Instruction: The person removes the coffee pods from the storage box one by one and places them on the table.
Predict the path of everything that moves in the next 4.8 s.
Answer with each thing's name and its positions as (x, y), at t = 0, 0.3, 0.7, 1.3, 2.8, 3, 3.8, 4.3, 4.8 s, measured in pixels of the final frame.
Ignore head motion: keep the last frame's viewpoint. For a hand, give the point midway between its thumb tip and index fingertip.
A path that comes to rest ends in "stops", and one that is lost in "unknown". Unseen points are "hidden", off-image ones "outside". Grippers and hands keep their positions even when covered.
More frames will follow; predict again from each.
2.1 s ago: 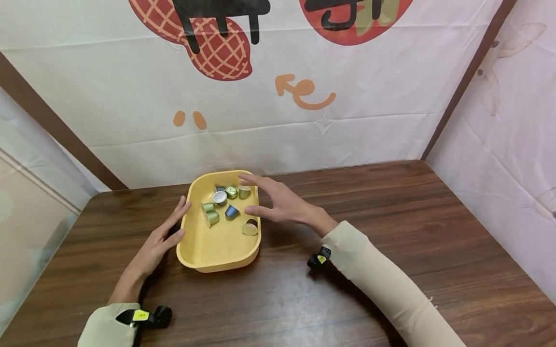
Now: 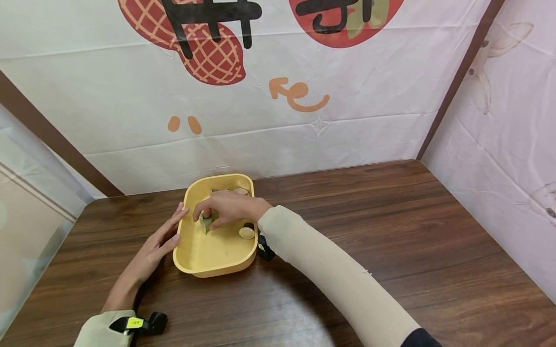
green coffee pod: (207, 223) (205, 227) (205, 229) (208, 230) (240, 185) (251, 181) (272, 187) (276, 188) (279, 187)
right hand: (193, 226) (194, 230) (192, 233) (195, 232) (229, 189) (239, 186) (261, 190) (264, 190) (267, 190)

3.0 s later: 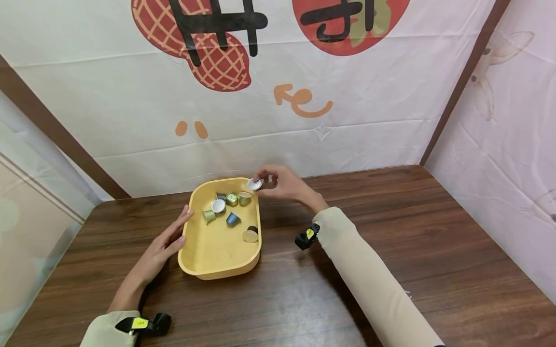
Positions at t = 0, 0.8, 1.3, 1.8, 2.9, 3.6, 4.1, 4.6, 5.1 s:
green coffee pod: (255, 184) (276, 191) (280, 191) stops
right hand: (244, 189) (265, 193) (268, 193) (271, 193) (271, 190) (263, 181) (243, 189) (226, 204) (221, 214)

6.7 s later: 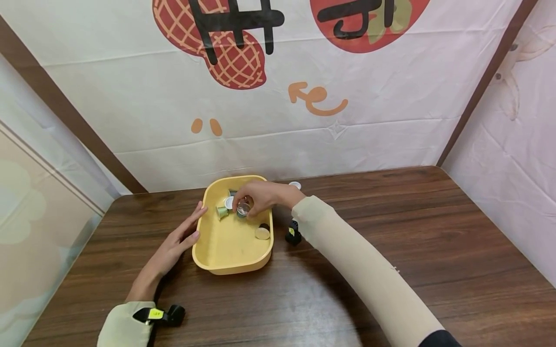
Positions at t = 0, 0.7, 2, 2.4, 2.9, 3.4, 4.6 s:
blue coffee pod: (243, 209) (244, 201) (275, 174) (292, 167) (309, 167) (312, 180) (309, 187)
right hand: (231, 214) (230, 205) (261, 175) (277, 167) (294, 168) (297, 182) (296, 189)

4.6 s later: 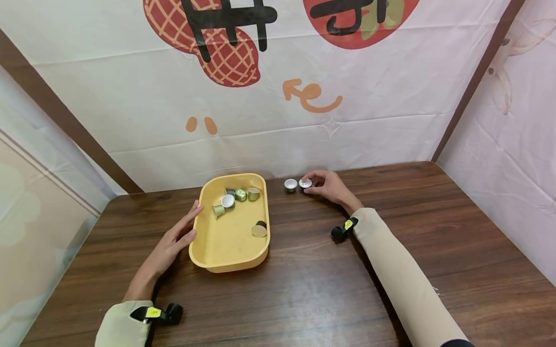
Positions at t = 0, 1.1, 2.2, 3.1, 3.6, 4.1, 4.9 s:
black coffee pod: (259, 228) (259, 228) (259, 228) (259, 228) (259, 230) (244, 228) (241, 225)
right hand: (292, 186) (296, 176) (243, 198) (231, 223) (233, 228) (226, 224) (227, 227)

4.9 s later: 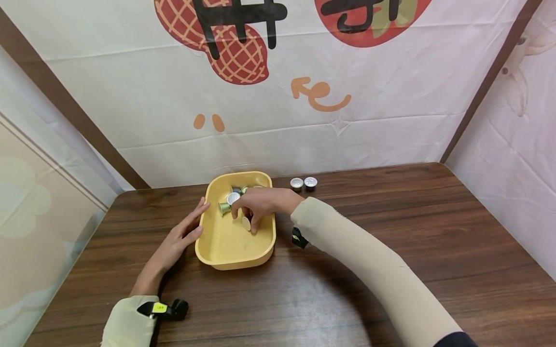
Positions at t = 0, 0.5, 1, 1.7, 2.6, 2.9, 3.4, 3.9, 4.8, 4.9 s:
black coffee pod: (247, 223) (246, 223) (246, 217) (266, 187) (307, 172) (321, 174) (329, 178) (326, 184) stops
right hand: (233, 225) (235, 227) (236, 219) (253, 191) (293, 174) (306, 175) (313, 179) stops

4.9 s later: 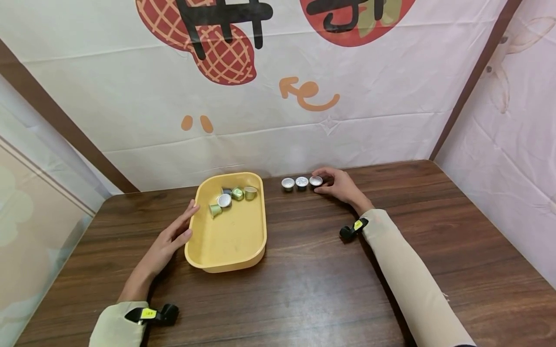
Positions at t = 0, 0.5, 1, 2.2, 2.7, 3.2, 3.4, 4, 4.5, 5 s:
right hand: (302, 183) (303, 174) (291, 167) (223, 195) (216, 199) (214, 200) (213, 201) (214, 207) (216, 212) (218, 215)

